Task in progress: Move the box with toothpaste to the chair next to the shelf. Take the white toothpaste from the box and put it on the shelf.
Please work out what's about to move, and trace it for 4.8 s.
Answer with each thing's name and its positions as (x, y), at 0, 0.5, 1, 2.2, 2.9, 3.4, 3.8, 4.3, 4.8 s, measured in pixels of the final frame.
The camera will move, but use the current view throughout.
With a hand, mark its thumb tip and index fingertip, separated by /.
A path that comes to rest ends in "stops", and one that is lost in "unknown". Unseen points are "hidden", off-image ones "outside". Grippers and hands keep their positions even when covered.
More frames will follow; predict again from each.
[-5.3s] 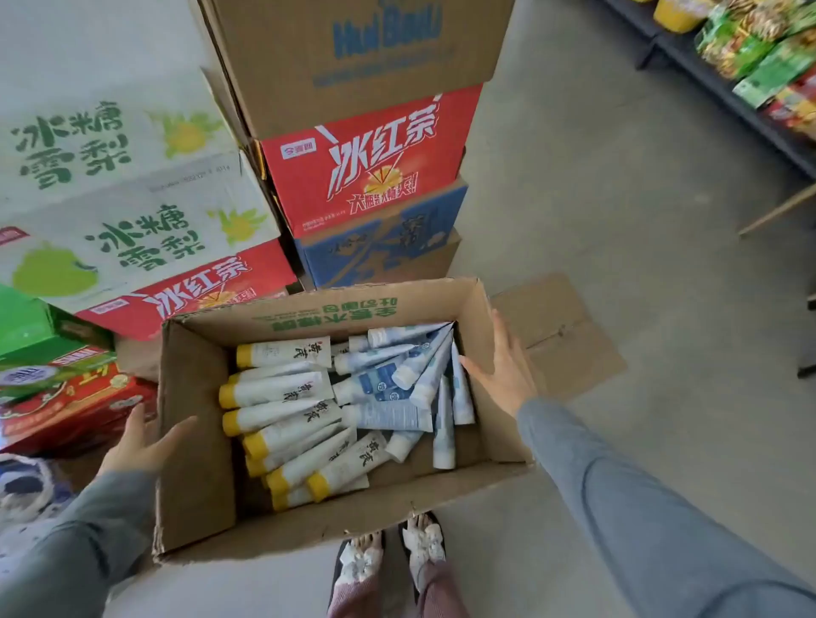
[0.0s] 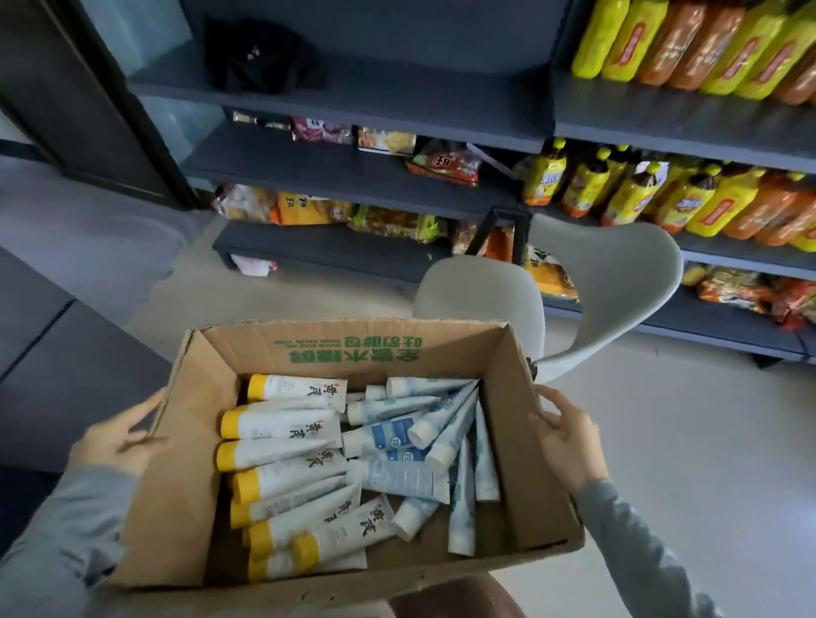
open cardboard box of tubes: (351, 456) (346, 283) (427, 236) (488, 274) stops
white toothpaste tube with yellow cap: (281, 424) (281, 424) (281, 424) (281, 424) (281, 424) (281, 424) (281, 424) (443, 287) (450, 273)
right hand: (532, 422)/(524, 391) (478, 261)/(480, 244) (532, 258)/(535, 244) (573, 289)/(588, 289) (481, 266)/(496, 272) (459, 254)/(476, 263) (457, 269)/(476, 266) (461, 277)/(468, 276) (464, 254)/(470, 260)

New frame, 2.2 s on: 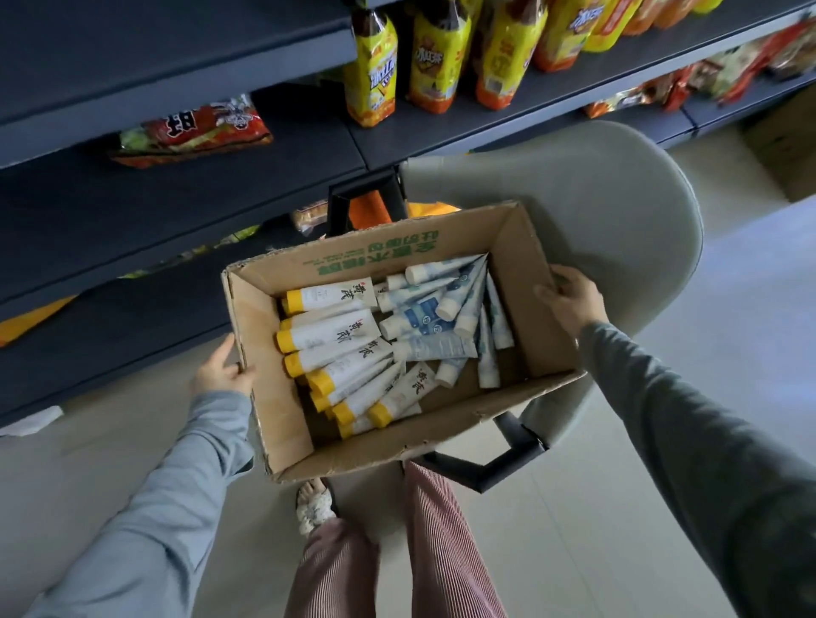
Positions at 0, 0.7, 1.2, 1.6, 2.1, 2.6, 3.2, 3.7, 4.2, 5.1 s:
white toothpaste tube with yellow cap: (326, 331) (326, 331) (326, 331) (326, 331) (324, 340) (322, 323) (313, 272) (254, 282) (238, 274) (115, 210)
white toothpaste tube with yellow cap: hidden hidden hidden hidden hidden hidden hidden hidden (340, 378) (299, 286)
left hand: (254, 368)/(227, 335) (159, 385)/(170, 354) (196, 313)/(216, 287) (196, 288)/(216, 268) (184, 320)/(207, 299) (232, 307)/(252, 282) (290, 311)/(293, 280) (249, 312)/(245, 275) (241, 301)/(231, 269) (103, 249)/(98, 206)
right hand: (533, 290)/(547, 270) (401, 378)/(425, 356) (339, 341)/(372, 327) (344, 335)/(365, 302) (358, 342)/(364, 328) (341, 312)/(356, 316) (315, 227)/(329, 244) (371, 313)/(397, 329) (347, 339)/(374, 349) (273, 284)/(296, 267)

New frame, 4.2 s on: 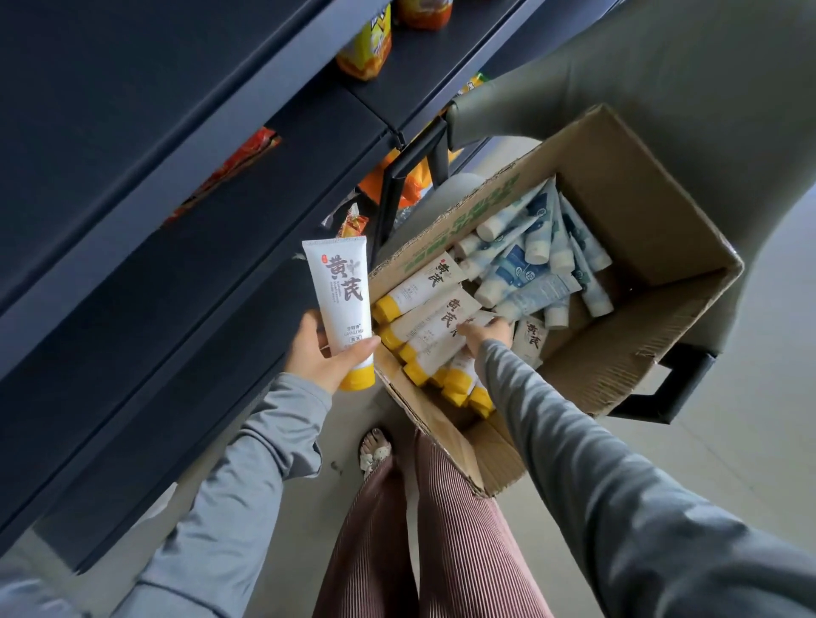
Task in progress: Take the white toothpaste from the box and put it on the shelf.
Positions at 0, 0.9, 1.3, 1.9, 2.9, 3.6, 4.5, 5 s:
white toothpaste tube with yellow cap: (343, 311) (251, 328) hidden hidden hidden hidden hidden hidden
white toothpaste tube with yellow cap: (464, 366) (499, 315) hidden hidden hidden hidden hidden hidden
left hand: (375, 341)/(341, 310) (305, 375)/(260, 325) unknown
right hand: (457, 325)/(482, 323) (479, 327)/(473, 294) unknown

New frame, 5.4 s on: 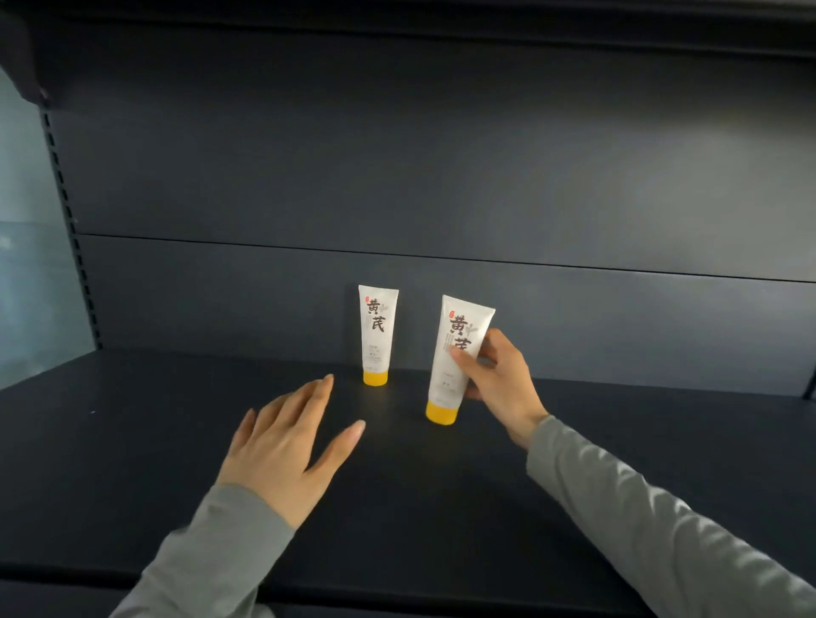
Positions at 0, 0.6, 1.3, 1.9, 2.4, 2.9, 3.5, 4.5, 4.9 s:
white toothpaste tube with yellow cap: (456, 359) (425, 335) stops
left hand: (351, 427)/(329, 356) (267, 463)/(260, 386) (284, 405)/(270, 345) (456, 456)/(428, 370) outside outside outside outside outside
right hand: (451, 348)/(457, 344) (422, 326)/(431, 325) (484, 343)/(507, 322) outside unknown

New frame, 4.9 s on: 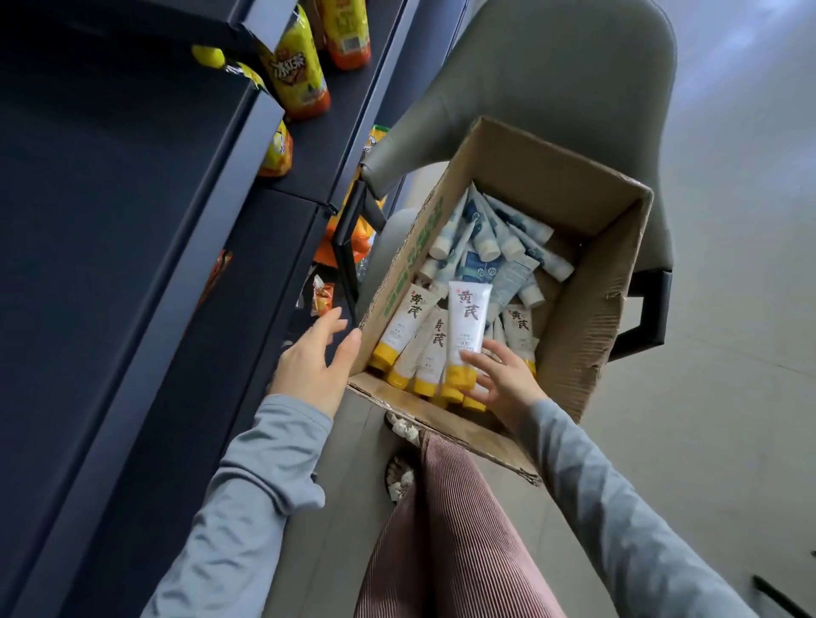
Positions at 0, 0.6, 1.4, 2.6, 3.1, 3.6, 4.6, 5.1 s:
white toothpaste tube with yellow cap: (465, 333) (344, 337) (282, 344) (63, 434) hidden hidden hidden hidden
white toothpaste tube with yellow cap: (433, 352) (433, 352) (433, 355) (368, 315) hidden hidden hidden hidden
left hand: (353, 329)/(342, 301) (360, 325)/(361, 318) (301, 337)/(300, 327) (189, 379)/(96, 316) unknown
right hand: (457, 354)/(461, 341) (367, 370)/(361, 346) (418, 327)/(432, 331) (340, 341)/(346, 229) unknown

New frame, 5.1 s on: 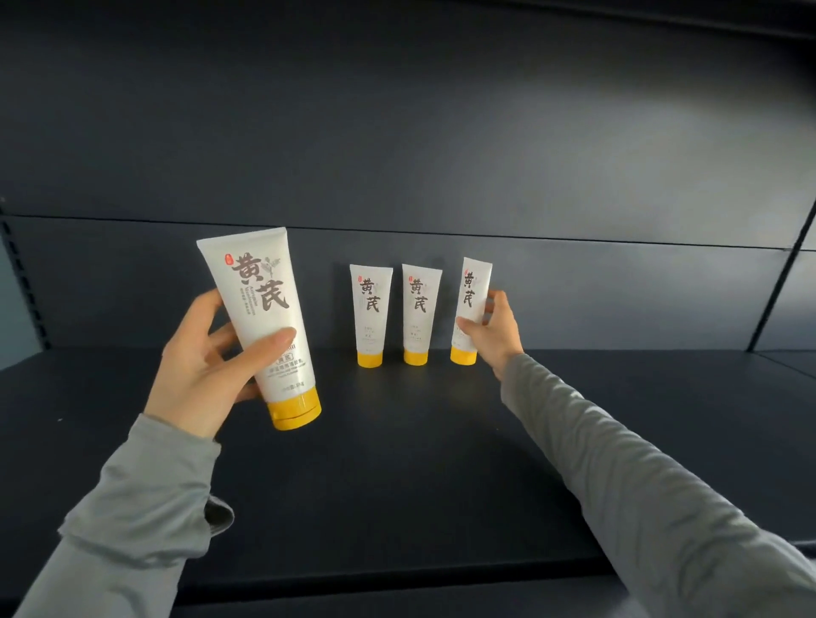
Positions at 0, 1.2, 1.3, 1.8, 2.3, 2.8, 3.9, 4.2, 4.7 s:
white toothpaste tube with yellow cap: (265, 329) (441, 315) (453, 312) (417, 305) (386, 318) (372, 331) (385, 340) (385, 340) hidden
left hand: (283, 343)/(263, 290) (460, 332)/(443, 294) (474, 330)/(453, 295) (441, 322)/(413, 285) (311, 404)/(281, 337) (287, 434)/(267, 367) (462, 471)/(411, 390) (651, 594)/(554, 485) outside
right hand: (459, 319)/(475, 297) (464, 346)/(471, 297) (451, 373)/(469, 299) (407, 354)/(433, 285) (369, 341)/(396, 302) (355, 355)/(380, 321) outside outside outside

